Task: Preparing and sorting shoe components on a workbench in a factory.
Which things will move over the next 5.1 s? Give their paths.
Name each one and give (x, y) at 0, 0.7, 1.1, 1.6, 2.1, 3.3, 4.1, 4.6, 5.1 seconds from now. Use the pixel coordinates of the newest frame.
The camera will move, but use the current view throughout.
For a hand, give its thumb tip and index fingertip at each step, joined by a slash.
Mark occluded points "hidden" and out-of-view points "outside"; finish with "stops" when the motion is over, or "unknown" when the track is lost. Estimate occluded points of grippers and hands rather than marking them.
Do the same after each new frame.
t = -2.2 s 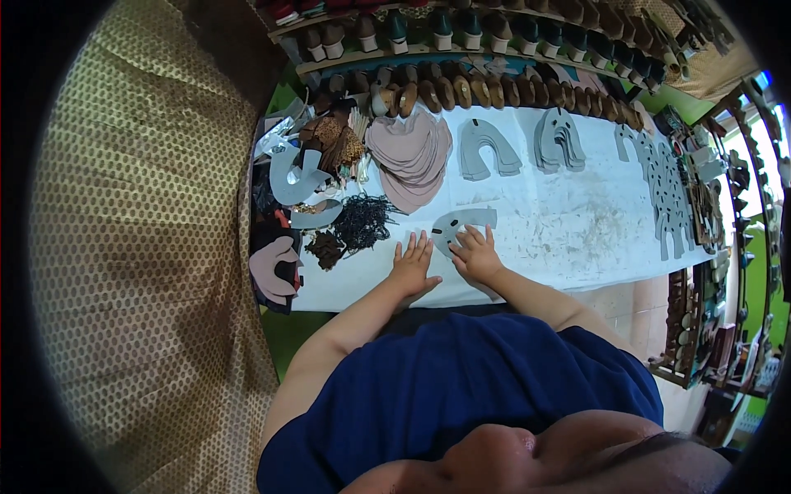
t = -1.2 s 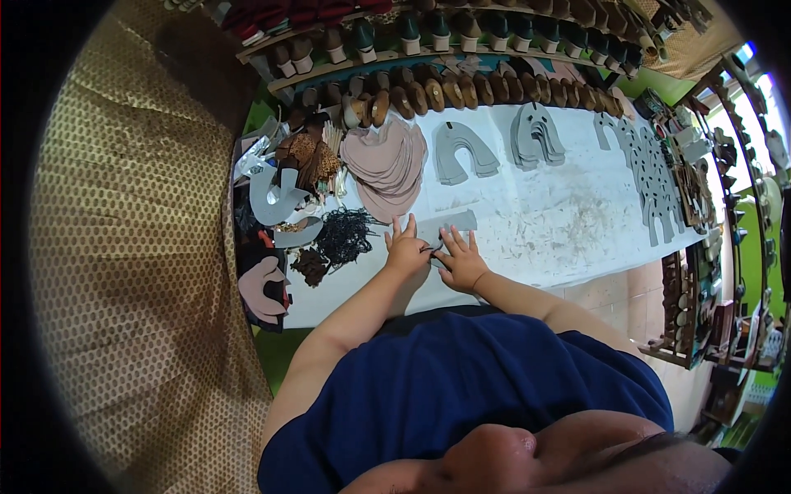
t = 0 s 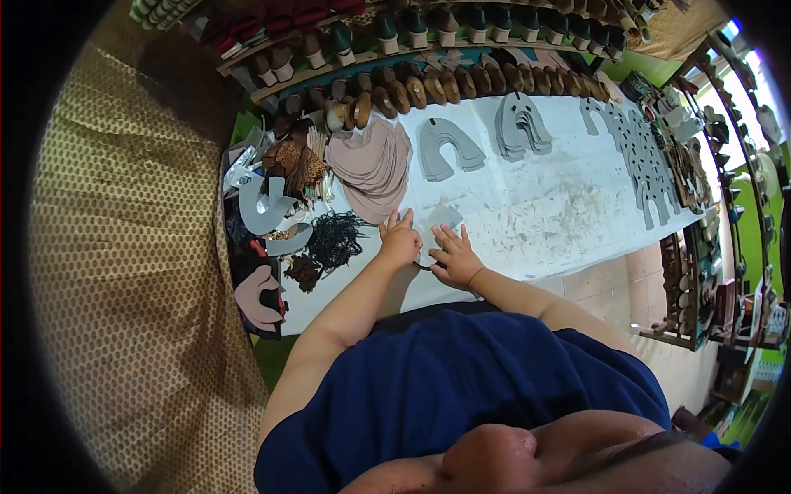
grey U-shaped shoe upper piece: (426, 236) (427, 237) (427, 234) (417, 235) (413, 236) (408, 235) (411, 228) stops
left hand: (417, 248)/(417, 248) (415, 243)/(417, 244) (418, 243)/(415, 234) (410, 243)/(399, 240) (405, 247)/(397, 248) (347, 310)/(323, 283) unknown
right hand: (434, 269)/(432, 254) (434, 270)/(431, 253) (436, 263)/(436, 230) (442, 253)/(445, 222) (435, 266)/(426, 244) (434, 280)/(417, 258) (426, 254)/(419, 245) (423, 237)/(413, 230) (423, 245)/(421, 243)

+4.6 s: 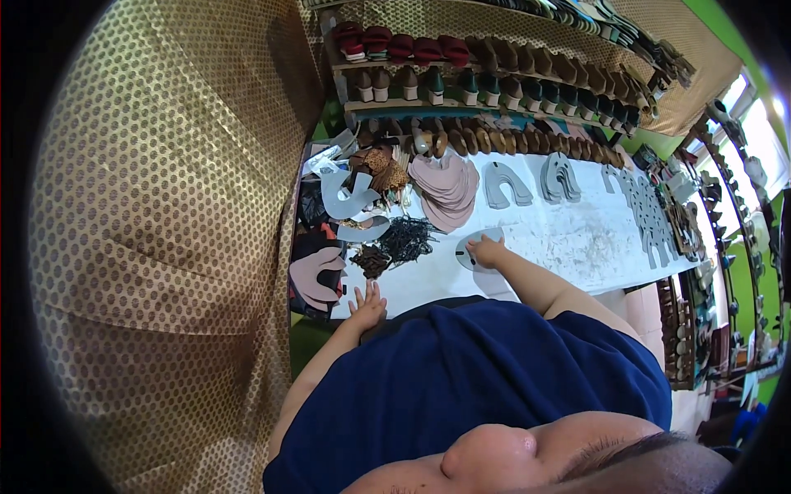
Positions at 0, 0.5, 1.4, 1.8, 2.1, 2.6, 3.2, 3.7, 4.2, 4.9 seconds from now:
grey U-shaped shoe upper piece: (467, 248) (468, 247) (516, 230) (581, 207) (590, 200) (566, 170) (562, 169) stops
right hand: (477, 255)/(467, 250) (476, 262)/(472, 262) (529, 219)/(527, 214) (580, 197)/(578, 192) (586, 192)/(583, 188) (560, 166)/(557, 164) (547, 158)/(545, 146) (533, 177)/(537, 162) (534, 176)/(537, 166) (536, 183)/(541, 165)

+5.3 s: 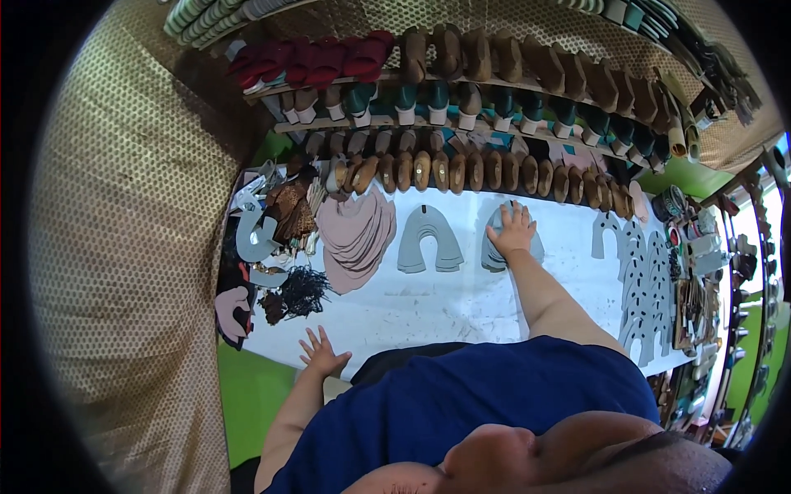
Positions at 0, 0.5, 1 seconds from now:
right hand: (490, 230)/(504, 208) (444, 222)/(448, 201) (433, 217)/(431, 211)

